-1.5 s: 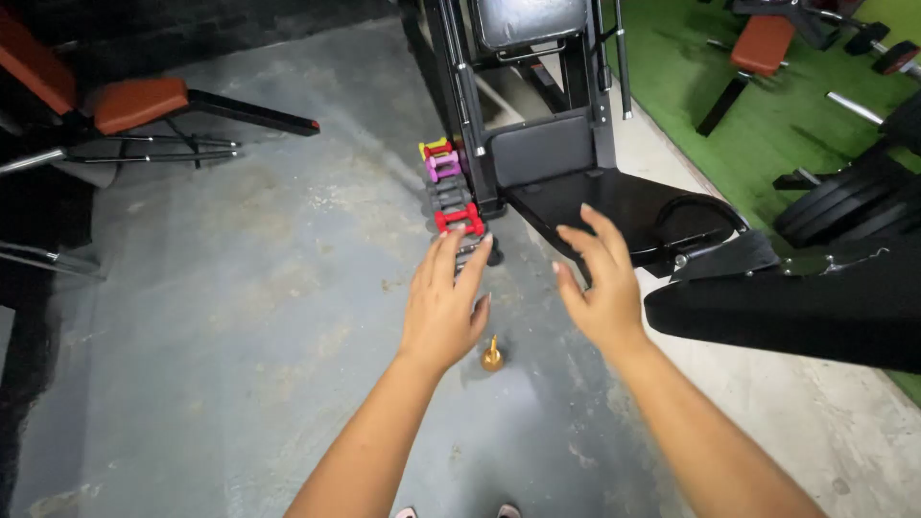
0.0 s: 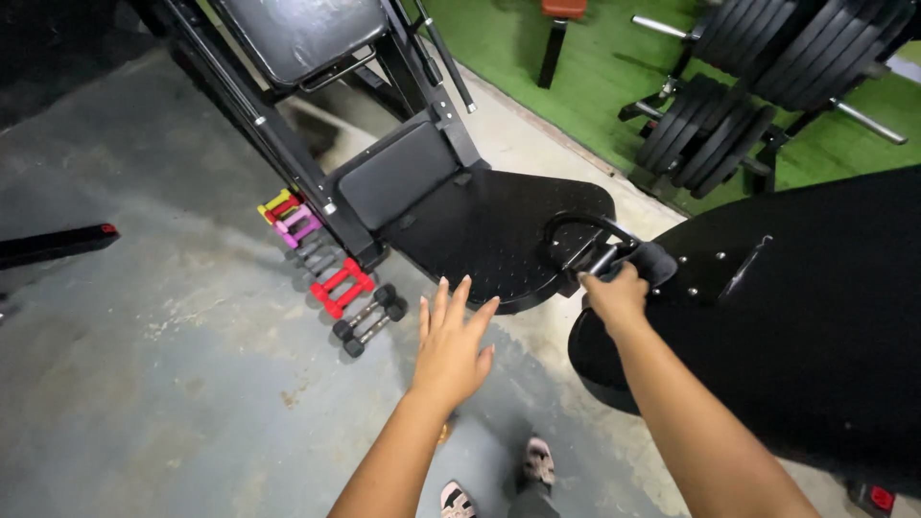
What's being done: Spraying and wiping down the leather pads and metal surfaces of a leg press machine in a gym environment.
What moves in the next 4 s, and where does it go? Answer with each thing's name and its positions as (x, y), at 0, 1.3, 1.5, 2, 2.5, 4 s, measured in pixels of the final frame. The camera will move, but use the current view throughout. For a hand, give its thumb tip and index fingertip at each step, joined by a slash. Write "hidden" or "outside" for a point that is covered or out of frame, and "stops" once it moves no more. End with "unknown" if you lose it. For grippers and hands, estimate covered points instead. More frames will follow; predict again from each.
gold spray bottle: (445, 430) hidden hidden (406, 421) (418, 433) (353, 389)
dark gray cloth: (651, 263) (513, 222) (451, 266) (427, 372) (418, 378) (426, 489)
left hand: (488, 353)/(494, 299) (442, 279)/(444, 243) (403, 318)/(397, 288) (396, 409)/(390, 406) (405, 423)/(400, 422) outside/(191, 468)
right hand: (581, 277)/(627, 262) (527, 227)/(524, 216) (479, 265)/(471, 265) (429, 353)/(429, 338) (420, 372)/(419, 359) (431, 376)/(364, 353)

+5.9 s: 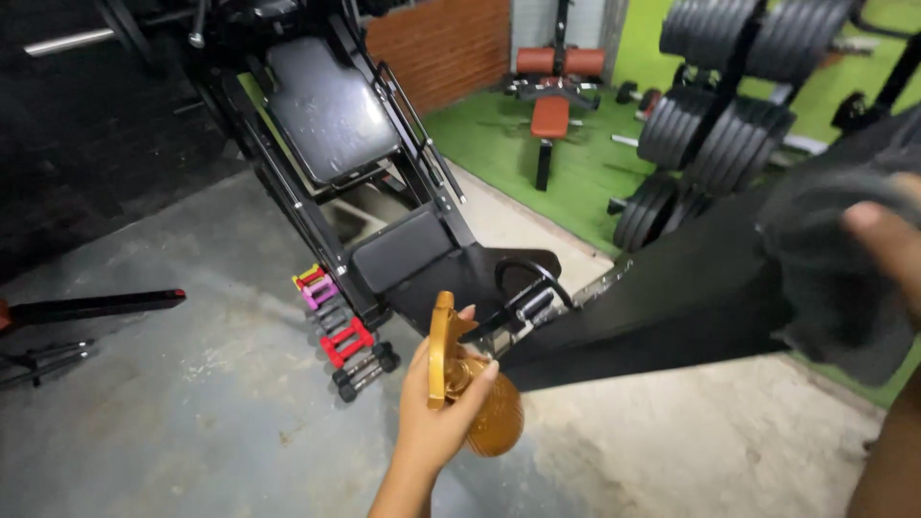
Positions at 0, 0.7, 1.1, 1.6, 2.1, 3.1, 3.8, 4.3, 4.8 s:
gold spray bottle: (476, 391) (594, 350) (688, 362) (749, 394) (793, 414) outside outside (912, 308) (919, 324)
dark gray cloth: (842, 273) (802, 255) (834, 262) (862, 282) (836, 279) outside (888, 160) outside outside
left hand: (491, 371)/(466, 316) (610, 323)/(582, 271) (701, 339)/(656, 283) (761, 367)/(727, 314) (813, 383)/(766, 320) outside/(903, 203) outside/(895, 200) (906, 281)/(871, 247) (907, 262)/(872, 252)
right hand: (847, 212)/(816, 194) (778, 235)/(763, 200) (818, 261)/(789, 203) (844, 275)/(812, 225) (811, 288)/(838, 207) (915, 172)/(890, 119) (875, 165)/(887, 103) outside (902, 175)/outside

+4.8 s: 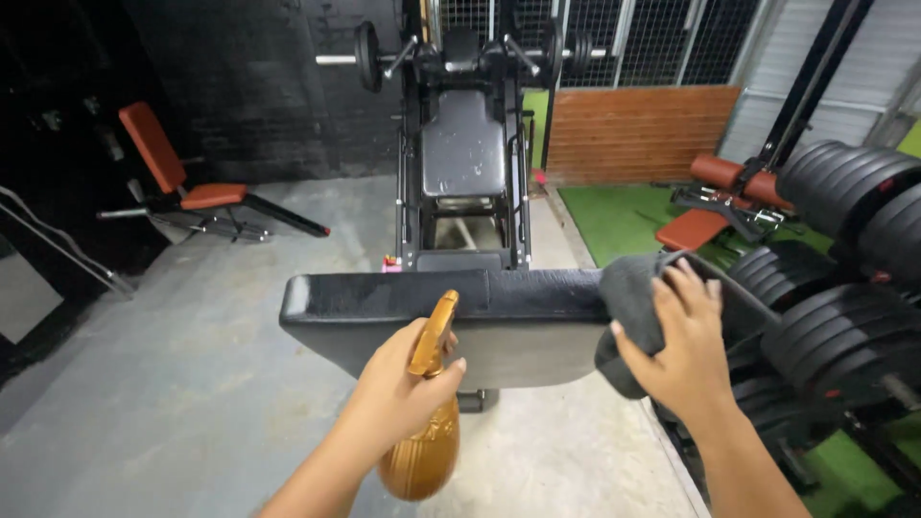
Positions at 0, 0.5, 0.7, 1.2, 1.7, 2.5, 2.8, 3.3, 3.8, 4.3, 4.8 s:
gold spray bottle: (424, 417) (326, 425) (270, 425) (303, 414) (292, 418) (454, 408) (536, 401) (587, 391) (559, 398) (468, 416) (342, 402)
dark gray cloth: (645, 319) (442, 306) (361, 310) (607, 325) (427, 343) (629, 313) (639, 326) (660, 317) (645, 296) (643, 339) (527, 336)
left hand: (460, 363)/(448, 341) (359, 384)/(351, 335) (294, 389)/(278, 337) (331, 376)/(331, 330) (320, 375)/(318, 315) (482, 372)/(484, 317) (563, 369)/(560, 318) (605, 359)/(593, 292) (566, 360)/(540, 290) (474, 375)/(440, 309) (352, 367)/(336, 293)
right hand: (617, 330)/(651, 282) (404, 350)/(403, 285) (315, 360)/(292, 299) (569, 318)/(579, 275) (350, 357)/(333, 297) (642, 287)/(669, 262) (639, 296)/(694, 274) (632, 336)/(682, 305) (555, 333)/(569, 280) (621, 325)/(647, 268) (422, 363)/(415, 291)

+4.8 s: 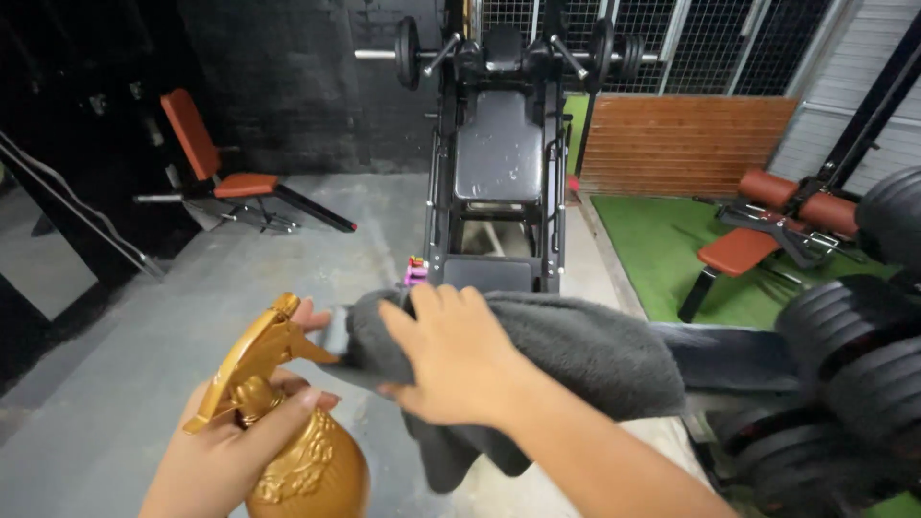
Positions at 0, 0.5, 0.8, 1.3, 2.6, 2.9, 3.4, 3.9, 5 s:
gold spray bottle: (291, 439) (161, 347) (177, 356) (172, 357) (207, 266) (252, 250) (292, 251) (322, 247) (402, 266)
dark gray cloth: (511, 367) (380, 327) (488, 359) (266, 332) (383, 376) (374, 369) (370, 302) (415, 337) (452, 305)
left hand: (305, 399)/(294, 312) (185, 335)/(229, 274) (203, 340)/(235, 280) (195, 332)/(225, 273) (222, 266)/(245, 243) (263, 252)/(284, 233) (297, 258)/(318, 247) (325, 253)/(348, 245) (410, 272)/(436, 254)
right hand: (389, 393)/(386, 310) (335, 397)/(317, 319) (468, 317)/(506, 280) (204, 334)/(241, 271) (352, 368)/(369, 353) (348, 356)/(360, 348) (377, 289)/(388, 291) (403, 312)/(414, 316) (400, 316)/(437, 303)

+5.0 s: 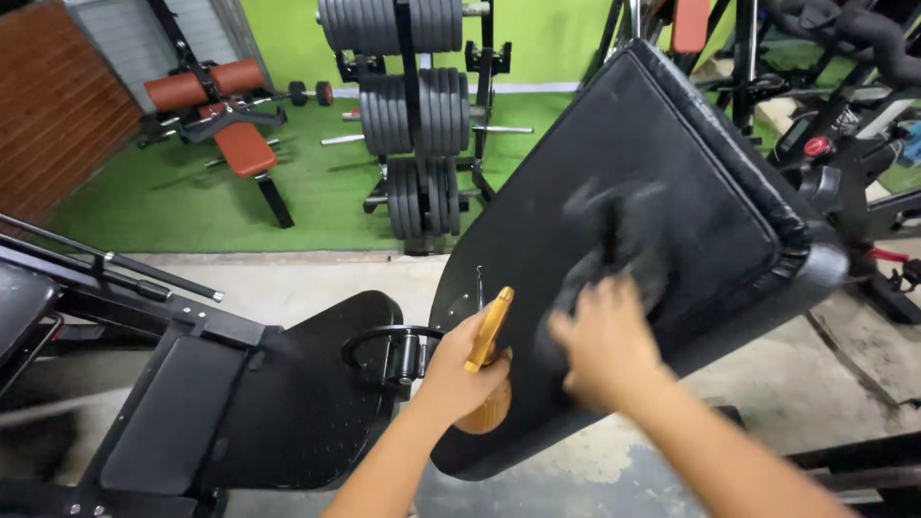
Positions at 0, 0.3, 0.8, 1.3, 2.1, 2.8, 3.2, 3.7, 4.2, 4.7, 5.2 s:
gold spray bottle: (485, 374) (466, 337) (444, 287) (492, 248) (412, 259) (405, 272) (393, 268) (367, 272) (358, 281) (358, 280) (373, 285)
dark gray cloth: (612, 266) (535, 341) (625, 236) (531, 356) (571, 146) (578, 219) (563, 156) (482, 242) (502, 165) (441, 276) (543, 149)
left hand: (507, 355)/(499, 302) (495, 324)/(499, 276) (469, 280)/(485, 245) (524, 237)/(541, 217) (436, 243)/(445, 192) (425, 258)/(434, 225) (410, 256)/(420, 224) (385, 257)/(392, 228) (370, 270)/(372, 240) (371, 271)/(371, 240) (389, 273)/(393, 236)
right hand: (576, 369)/(559, 315) (535, 395)/(517, 369) (555, 321)/(575, 260) (516, 392)/(516, 371) (519, 197)/(555, 144) (548, 253)/(571, 216) (538, 190)/(561, 157) (475, 248)/(483, 245) (494, 159)/(509, 141) (435, 281)/(439, 272) (528, 164)/(537, 144)

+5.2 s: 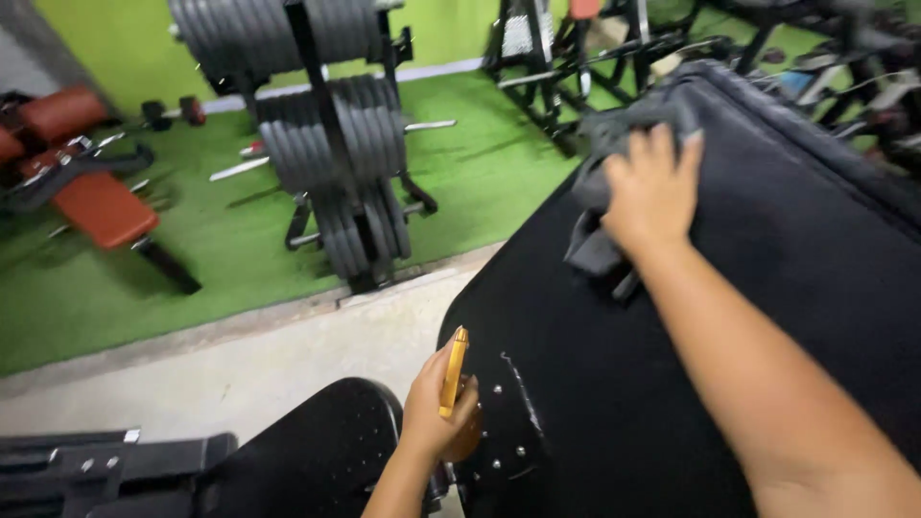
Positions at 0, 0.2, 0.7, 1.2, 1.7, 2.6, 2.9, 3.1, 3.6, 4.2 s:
gold spray bottle: (459, 407) (487, 405) (526, 409) (533, 406) (567, 450) outside outside outside outside outside
dark gray cloth: (626, 180) (664, 216) (627, 391) (656, 265) (646, 456) (644, 434) (761, 446) outside (623, 408) (672, 428)
left hand: (471, 383)/(458, 332) (504, 380)/(495, 331) (547, 380)/(541, 331) (551, 381)/(544, 332) (581, 420)/(566, 367) (639, 491)/(618, 428) (603, 501)/(585, 443) (597, 503)/(576, 450) outside/(550, 483) outside
right hand: (609, 201)/(613, 175) (651, 226)/(664, 202) (632, 398)/(629, 385) (631, 311)/(638, 269) (652, 482)/(638, 459) (638, 478)/(638, 450) (780, 474)/(761, 434) outside (608, 424)/(608, 400) (666, 429)/(648, 375)

